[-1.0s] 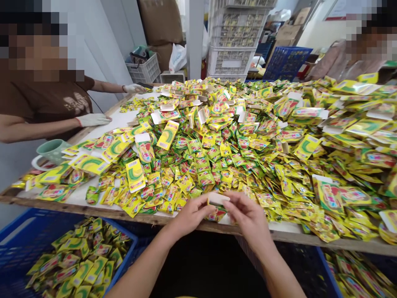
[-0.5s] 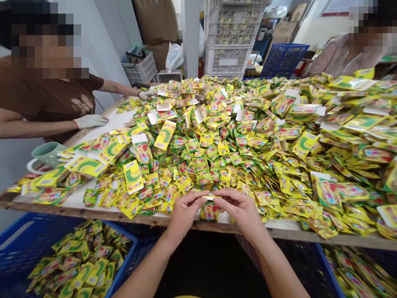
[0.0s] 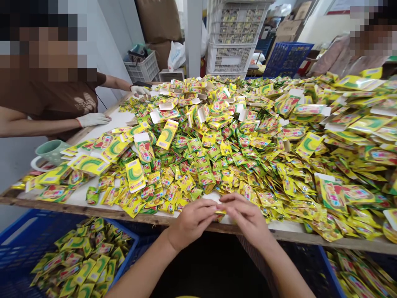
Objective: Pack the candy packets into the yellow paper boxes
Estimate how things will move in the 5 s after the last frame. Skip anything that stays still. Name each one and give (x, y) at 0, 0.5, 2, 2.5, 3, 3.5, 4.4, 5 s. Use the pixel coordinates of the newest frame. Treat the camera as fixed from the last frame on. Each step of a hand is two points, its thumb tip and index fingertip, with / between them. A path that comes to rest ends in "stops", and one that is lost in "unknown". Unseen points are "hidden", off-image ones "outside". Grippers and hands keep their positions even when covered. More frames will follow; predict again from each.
yellow paper box: (220, 213) (149, 242) hidden hidden hidden hidden hidden hidden
yellow paper box: (135, 175) (135, 175) (216, 201) (212, 205) (209, 206) (211, 206) stops
bunch of small candy packets: hidden (206, 177) (242, 188) (223, 193) (211, 201) hidden hidden hidden
left hand: (213, 218)/(224, 209) (148, 231)/(155, 223) (220, 205)/(216, 199) (215, 204)/(215, 203) (212, 206)/(214, 198) (208, 202)/(213, 193) (207, 193)/(210, 187) (210, 196)/(215, 193)
right hand: (225, 203)/(217, 202) (202, 171)/(197, 172) (236, 191)/(237, 182) (225, 195)/(216, 191) (220, 201)/(207, 196) (223, 199)/(216, 196) (213, 193)/(210, 192) (212, 194)/(213, 195)

